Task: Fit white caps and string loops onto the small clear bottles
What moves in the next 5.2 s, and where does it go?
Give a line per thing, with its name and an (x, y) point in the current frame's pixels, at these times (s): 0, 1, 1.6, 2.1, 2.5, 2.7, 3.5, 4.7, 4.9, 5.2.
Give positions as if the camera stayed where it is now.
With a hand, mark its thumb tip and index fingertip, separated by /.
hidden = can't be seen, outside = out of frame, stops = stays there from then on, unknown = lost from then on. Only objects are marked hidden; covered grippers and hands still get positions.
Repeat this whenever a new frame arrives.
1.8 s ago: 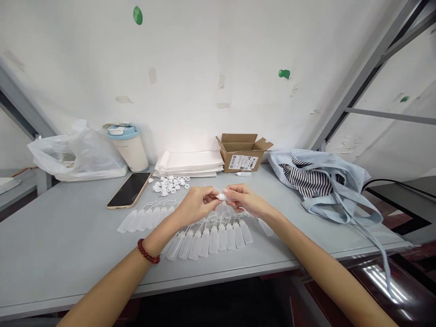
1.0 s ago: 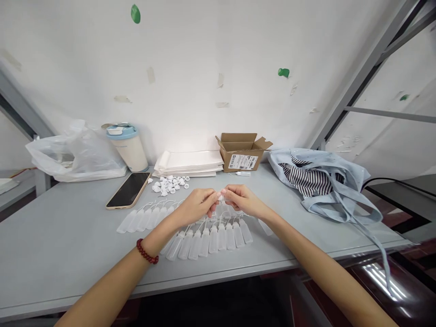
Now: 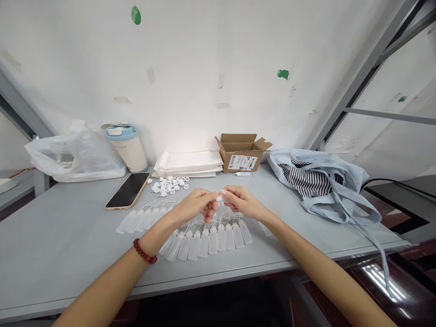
small clear bottle with string loop: (223, 197) (223, 197) (223, 192) (223, 192) (222, 192) (223, 191) (224, 193) (239, 177) stops
small white cap: (219, 198) (220, 198) (218, 192) (218, 192) (218, 192) (218, 191) (219, 193) (233, 174) stops
left hand: (221, 193)/(214, 211) (224, 200)/(218, 208) (219, 191)/(211, 207) (219, 191)/(214, 207) (219, 194)/(213, 204) (220, 192)/(214, 203) (220, 194)/(212, 201) (190, 181)/(190, 184) (181, 183)/(183, 186) (182, 185)/(187, 183)
right hand: (221, 191)/(229, 202) (222, 190)/(232, 201) (222, 191)/(220, 196) (222, 191)/(219, 194) (224, 187)/(229, 198) (225, 187)/(230, 197) (223, 187)/(236, 197) (237, 174)/(240, 182) (240, 176)/(239, 177) (242, 180)/(240, 176)

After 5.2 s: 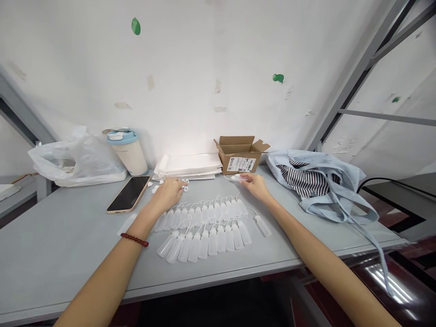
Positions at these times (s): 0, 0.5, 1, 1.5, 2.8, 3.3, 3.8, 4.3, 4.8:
small clear bottle with string loop: (243, 208) (243, 208) (243, 208) (243, 208) (243, 202) (234, 192) (224, 202) (226, 202) (223, 198)
small white cap: hidden hidden hidden hidden (191, 187) (210, 191) (217, 191) stops
left hand: (182, 188)/(187, 186) (183, 190)/(188, 191) (184, 191)/(188, 190) (185, 190)/(186, 190) (190, 189)/(191, 188) (213, 192)/(213, 190) (217, 189)/(216, 189) (219, 192)/(221, 186) (218, 191)/(217, 190)
right hand: (241, 181)/(239, 178) (243, 179)/(239, 174) (243, 179)/(240, 174) (241, 181)/(242, 183) (242, 199)/(250, 202) (233, 194)/(238, 196) (225, 207)/(225, 206) (227, 203)/(224, 206) (220, 205)/(218, 204)

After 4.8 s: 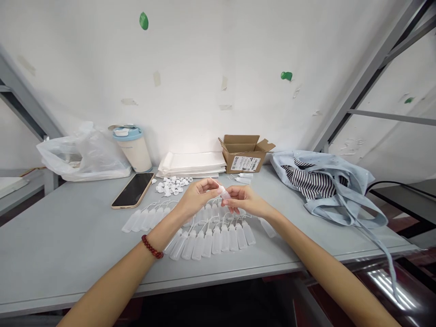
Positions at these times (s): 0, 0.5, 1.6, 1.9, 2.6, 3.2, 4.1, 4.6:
small clear bottle with string loop: (227, 197) (226, 196) (229, 196) (230, 195) (230, 188) (230, 191) (228, 194) (230, 190)
left hand: (223, 189)/(221, 188) (221, 189)/(217, 190) (228, 198)/(223, 204) (227, 200)/(224, 201) (225, 192)/(221, 206) (226, 197)/(217, 210) (226, 202)/(218, 212) (226, 195)/(220, 209)
right hand: (224, 203)/(222, 202) (228, 193)/(224, 202) (229, 190)/(231, 199) (228, 189)/(235, 198) (230, 189)/(228, 186) (232, 187)/(232, 191) (230, 189)/(233, 194) (234, 188)/(229, 186)

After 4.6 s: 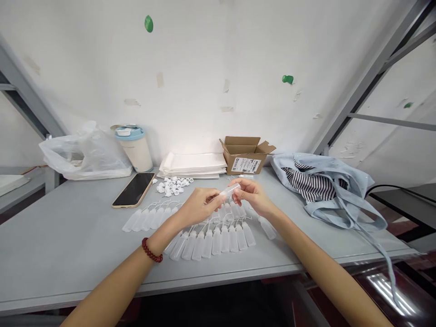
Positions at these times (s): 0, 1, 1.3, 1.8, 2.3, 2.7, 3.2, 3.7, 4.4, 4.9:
small clear bottle with string loop: (230, 191) (229, 195) (230, 191) (227, 194) (230, 192) (241, 182) stops
small white cap: (223, 194) (223, 197) (223, 194) (221, 197) (223, 192) (233, 181) (236, 184) stops
left hand: (227, 196)/(220, 210) (224, 201)/(217, 204) (226, 197)/(216, 209) (224, 197)/(215, 210) (219, 194)/(218, 197) (184, 190)/(187, 188) (177, 189)/(183, 188) (179, 193)/(185, 187) (177, 195)/(182, 193) (178, 193)/(183, 192)
right hand: (235, 189)/(230, 188) (229, 188)/(235, 195) (233, 185)/(234, 190) (229, 189)/(231, 193) (230, 185)/(234, 189) (237, 182)/(241, 181) (242, 187)/(240, 185) (244, 186)/(244, 182) (238, 198)/(243, 202) (241, 205)/(248, 209)

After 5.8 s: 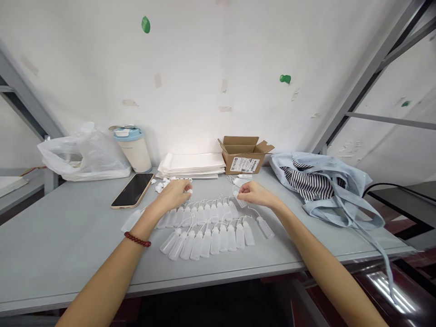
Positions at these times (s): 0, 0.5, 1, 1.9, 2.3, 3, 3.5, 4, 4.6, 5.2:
small clear bottle with string loop: (240, 199) (235, 189) (231, 188) (226, 196) (226, 197) (227, 196) (227, 195) (225, 192) stops
small white cap: (190, 192) (211, 193) (216, 193) (219, 195) (218, 196) (221, 195) (221, 196) (217, 191) stops
left hand: (189, 192)/(191, 192) (215, 196)/(213, 194) (221, 195)/(219, 194) (223, 195)/(219, 203) (223, 198)/(222, 200) (222, 194)/(221, 200) (222, 192)/(221, 201) (220, 186)/(216, 200) (220, 186)/(218, 198) (220, 191)/(218, 200)
right hand: (239, 197)/(243, 200) (233, 190)/(235, 188) (226, 194)/(227, 186) (224, 198)/(220, 195) (223, 200)/(221, 194) (223, 199)/(223, 193) (223, 198)/(223, 192) (226, 194)/(224, 190) (227, 191)/(223, 189) (227, 190)/(225, 194)

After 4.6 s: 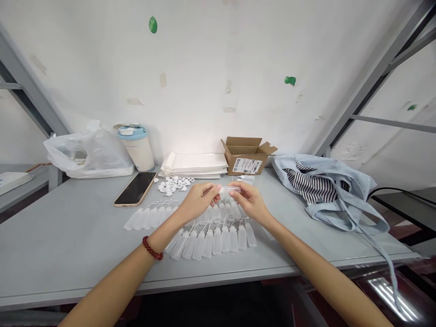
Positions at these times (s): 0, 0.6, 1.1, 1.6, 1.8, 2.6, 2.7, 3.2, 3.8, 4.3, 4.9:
small clear bottle with string loop: (228, 192) (228, 191) (228, 193) (228, 193) (228, 193) (247, 178) (246, 179) stops
small clear bottle with string loop: (269, 232) (269, 232) (269, 232) (269, 232) (269, 232) (269, 232) (269, 232) (269, 232) (269, 230) (262, 216) (251, 197)
small white cap: (221, 191) (221, 191) (223, 192) (223, 193) (223, 192) (240, 177) (239, 178) hidden hidden hidden hidden
left hand: (223, 186)/(220, 199) (223, 192)/(221, 201) (225, 191)/(221, 202) (223, 193)/(218, 206) (223, 193)/(220, 201) (183, 189)/(186, 188) (183, 189)/(186, 189) (183, 189)/(184, 191) stops
right hand: (230, 191)/(226, 189) (230, 191)/(228, 195) (231, 187)/(236, 197) (231, 188)/(231, 195) (231, 187)/(238, 197) (249, 179)/(248, 176) (248, 180)/(247, 177) (253, 183)/(253, 184) (262, 230)/(277, 228) (257, 217)/(265, 216) (248, 199)/(252, 199)

